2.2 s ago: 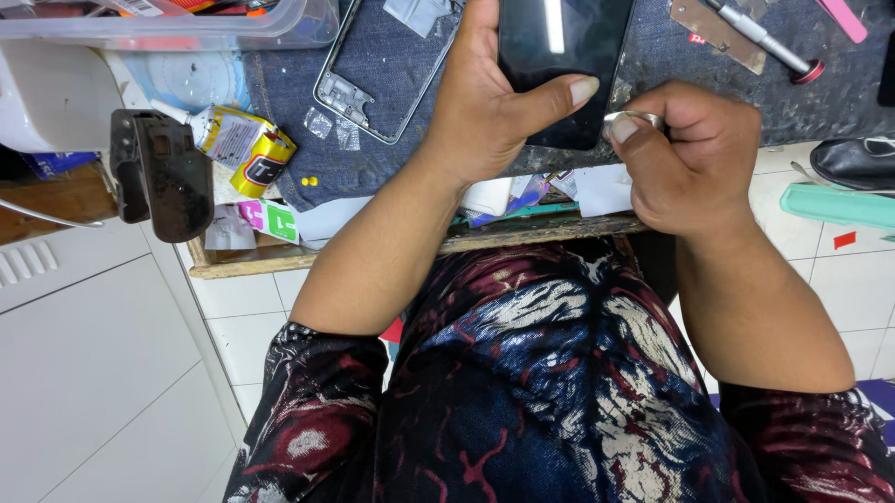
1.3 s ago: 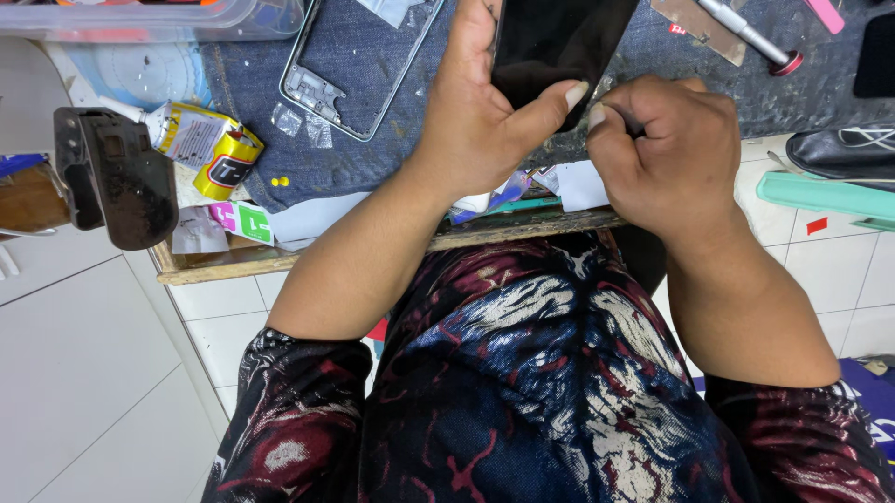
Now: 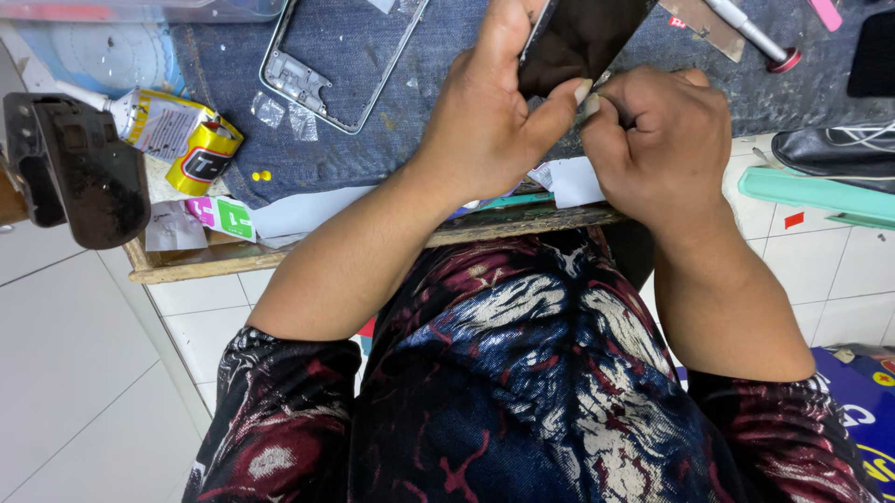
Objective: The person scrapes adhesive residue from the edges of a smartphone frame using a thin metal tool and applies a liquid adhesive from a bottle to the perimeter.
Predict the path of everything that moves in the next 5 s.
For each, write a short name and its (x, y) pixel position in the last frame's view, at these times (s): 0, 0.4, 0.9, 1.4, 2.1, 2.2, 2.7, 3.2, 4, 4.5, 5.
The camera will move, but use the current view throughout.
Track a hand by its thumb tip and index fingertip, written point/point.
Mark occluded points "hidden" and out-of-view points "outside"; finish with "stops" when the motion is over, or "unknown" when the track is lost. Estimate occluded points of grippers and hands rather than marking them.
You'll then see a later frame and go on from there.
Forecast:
black smartphone: (585, 28) (569, 36) (579, 40) (569, 51) (559, 45) (560, 43) (577, 33) (588, 35) (584, 36) (584, 41) (572, 42)
shiny thin metal pry sheet: (615, 103) (624, 110) (619, 111) (620, 110) (622, 104) (622, 104) (633, 103) (647, 95) (644, 93) (655, 91) (631, 101)
left hand: (579, 90)/outside (573, 84)/outside (574, 81)/outside (572, 81)/(563, 15) (570, 63)/(542, 3) (569, 66)/outside (577, 78)/outside (578, 92)/outside (573, 94)/outside (569, 99)/outside (567, 75)/outside
right hand: (605, 104)/(607, 117) (606, 110)/(608, 121) (603, 108)/(611, 125) (598, 106)/(608, 122) (605, 105)/(610, 123) (608, 102)/(612, 123) (615, 97)/(615, 113) (630, 81)/(624, 103) (629, 80)/(625, 103) (637, 76)/(632, 95) (608, 97)/(611, 114)

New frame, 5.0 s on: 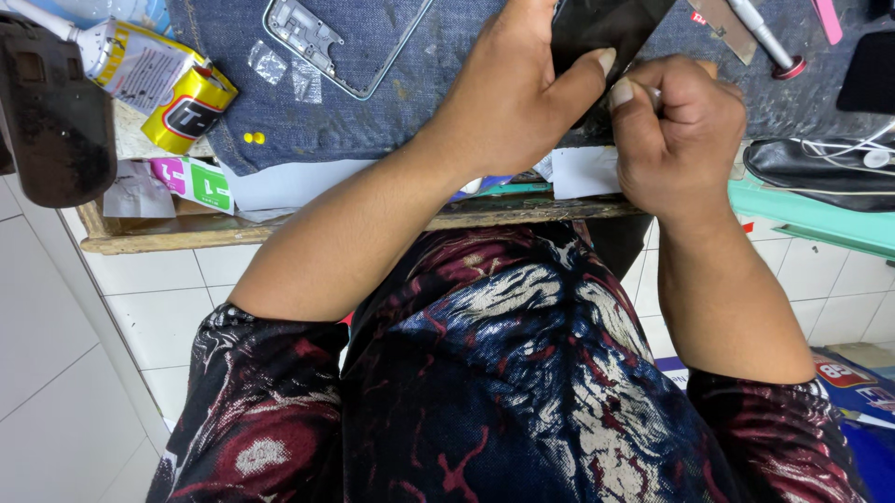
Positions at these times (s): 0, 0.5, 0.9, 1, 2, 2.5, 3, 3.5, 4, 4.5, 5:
black smartphone: (607, 25) (600, 32) (594, 31) (589, 24) (582, 27) outside outside outside outside outside outside
left hand: (599, 60)/outside (604, 50)/outside (585, 40)/(571, 32) (597, 36)/(585, 2) (591, 33)/(578, 1) (597, 35)/outside (592, 38)/outside (594, 43)/outside (594, 36)/outside (596, 35)/outside (595, 39)/outside
right hand: (628, 90)/(629, 107) (619, 98)/(625, 117) (617, 96)/(622, 112) (620, 96)/(621, 109) (610, 97)/(616, 107) (643, 95)/(637, 96) (626, 105)/(637, 104) (616, 102)/(624, 101) (620, 87)/(626, 93) (622, 82)/(627, 96) (632, 90)/(632, 100)

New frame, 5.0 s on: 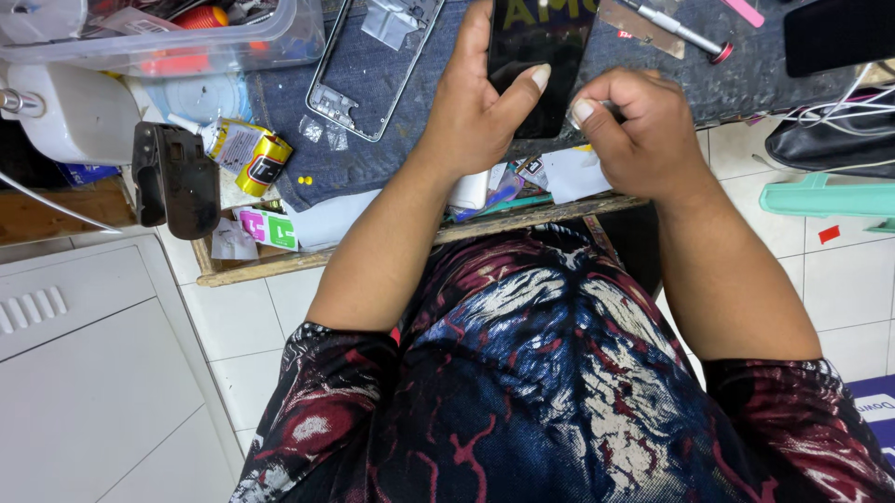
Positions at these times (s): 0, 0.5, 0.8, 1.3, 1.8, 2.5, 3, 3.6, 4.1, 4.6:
black smartphone: (540, 39) (527, 31) (508, 12) (497, 39) (517, 59) (520, 68) (519, 70) (496, 44) (491, 36) (502, 47)
shiny thin metal pry sheet: (604, 110) (621, 140) (613, 117) (598, 76) stops
black bottle with yellow nozzle: (836, 35) (836, 35) (836, 35) (833, 41) (689, 65) (667, 70) (659, 71) (838, 32) (812, 33) (812, 33)
left hand: (540, 74)/outside (533, 78)/(520, 13) (519, 70)/(498, 2) (504, 75)/(486, 11) (514, 77)/(499, 20) (518, 80)/(502, 27) (516, 81)/(502, 32) (500, 77)/(483, 21) (495, 77)/(481, 10) (501, 86)/(489, 28)
right hand: (581, 104)/(587, 112) (617, 116)/(613, 125) (603, 101)/(611, 77) (799, 64)/(841, 18) (694, 79)/(672, 63) (668, 83)/(653, 75) (654, 86)/(645, 77) (859, 37)/(872, 31) (775, 99)/(805, 82) (682, 67)/(696, 45)

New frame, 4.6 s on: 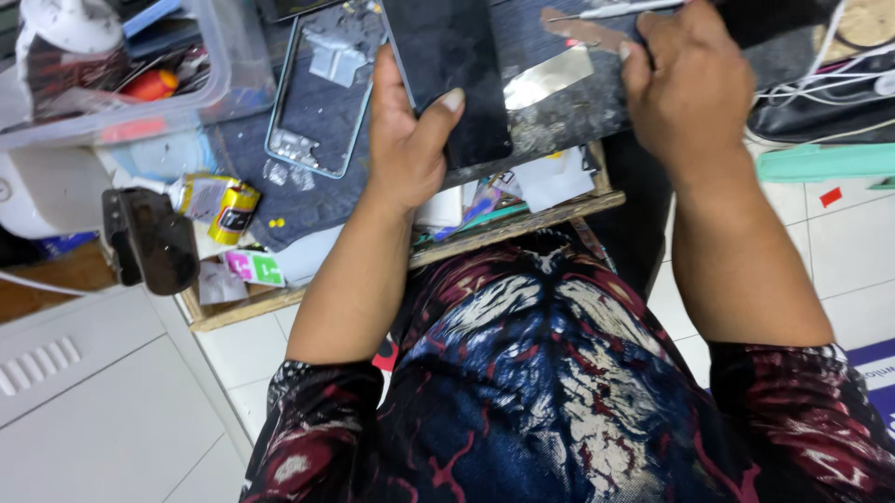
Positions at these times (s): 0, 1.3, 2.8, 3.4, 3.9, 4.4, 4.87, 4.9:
black smartphone: (447, 64) (457, 91) (466, 89) (456, 89) stops
brownish flat metal blade: (585, 32) (547, 141) (532, 137) stops
silver screwdriver with red cap: (622, 10) (624, 45) stops
left hand: (453, 103)/(432, 48) (484, 134)/(442, 75) (497, 143)/(458, 101) (490, 142)/(435, 87) (495, 127)/(461, 100) (492, 117)/(460, 92) (492, 124)/(453, 85) (491, 124)/(450, 85)
right hand: (634, 58)/(644, 34) (540, 144)/(545, 137) (530, 139)/(540, 147) (537, 137)/(541, 136) (529, 132)/(537, 136) stops

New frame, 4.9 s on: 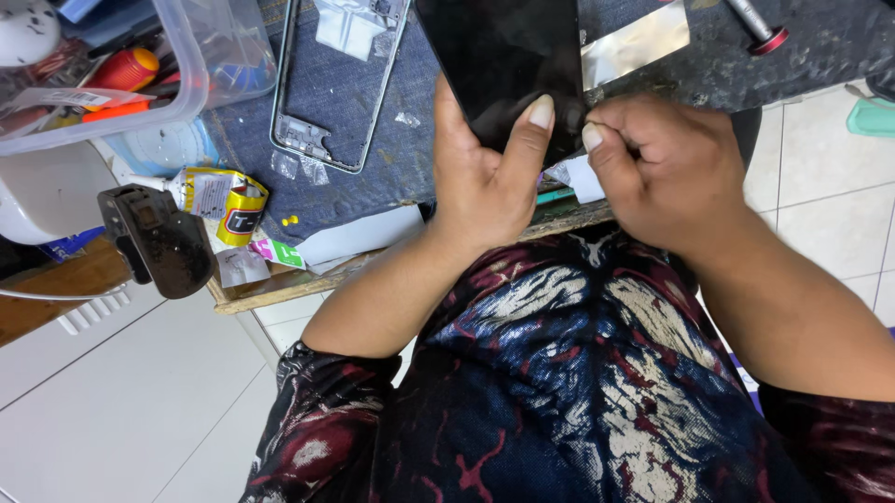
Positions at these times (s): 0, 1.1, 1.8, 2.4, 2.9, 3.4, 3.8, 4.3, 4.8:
black smartphone: (501, 56) (498, 65) (501, 58) (507, 51) (488, 55) (489, 38) (492, 47) (498, 51) (497, 43)
brownish flat metal blade: (590, 116) (588, 115) (598, 109) (599, 104) (608, 109) (595, 96) (592, 97) (609, 104) (607, 100)
left hand: (543, 114)/(493, 58) (540, 115)/(494, 67) (537, 111)/(486, 54) (546, 103)/(504, 60) (535, 96)/(483, 44) (538, 87)/(488, 43) (542, 94)/(497, 48) (545, 95)/(494, 42) (542, 95)/(485, 34)
right hand: (592, 126)/(598, 128) (596, 123)/(598, 124) (603, 126)/(608, 124) (598, 117)/(602, 116) (605, 110)/(614, 98) (603, 104)/(610, 113) (599, 104)/(605, 115) (615, 105)/(623, 111) (616, 109)/(622, 113)

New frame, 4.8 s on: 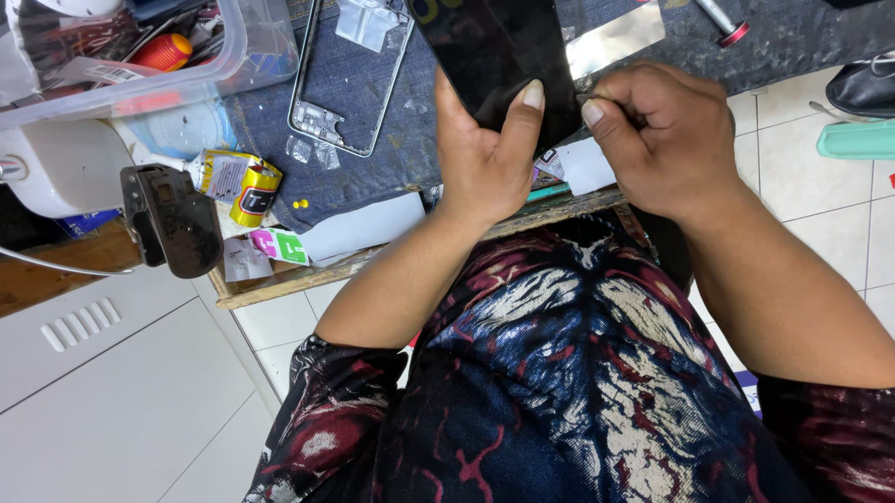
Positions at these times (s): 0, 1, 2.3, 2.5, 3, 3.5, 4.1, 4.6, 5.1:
black smartphone: (495, 49) (461, 56) (458, 55) (460, 51) (452, 51) (452, 58) (452, 62) (452, 70) (448, 74)
shiny thin metal pry sheet: (614, 41) (614, 41) (639, 93) (632, 76) (590, 94) (585, 94) (575, 99) (584, 98) (585, 111)
brownish flat metal blade: (590, 95) hidden (697, 2) stops
left hand: (534, 92)/(484, 42) (504, 97)/(442, 39) (488, 92)/(447, 34) (493, 92)/(444, 31) (499, 94)/(441, 34) (501, 104)/(438, 51) (496, 102)/(437, 49) (498, 108)/(437, 57) (501, 113)/(449, 72)
right hand: (599, 105)/(604, 108) outside (669, 103)/(659, 83) (640, 106)/(633, 94) (574, 104)/(570, 102) (574, 97)/(565, 97) (565, 113)/(583, 95) (577, 103)/(601, 92) (567, 104)/(583, 114)

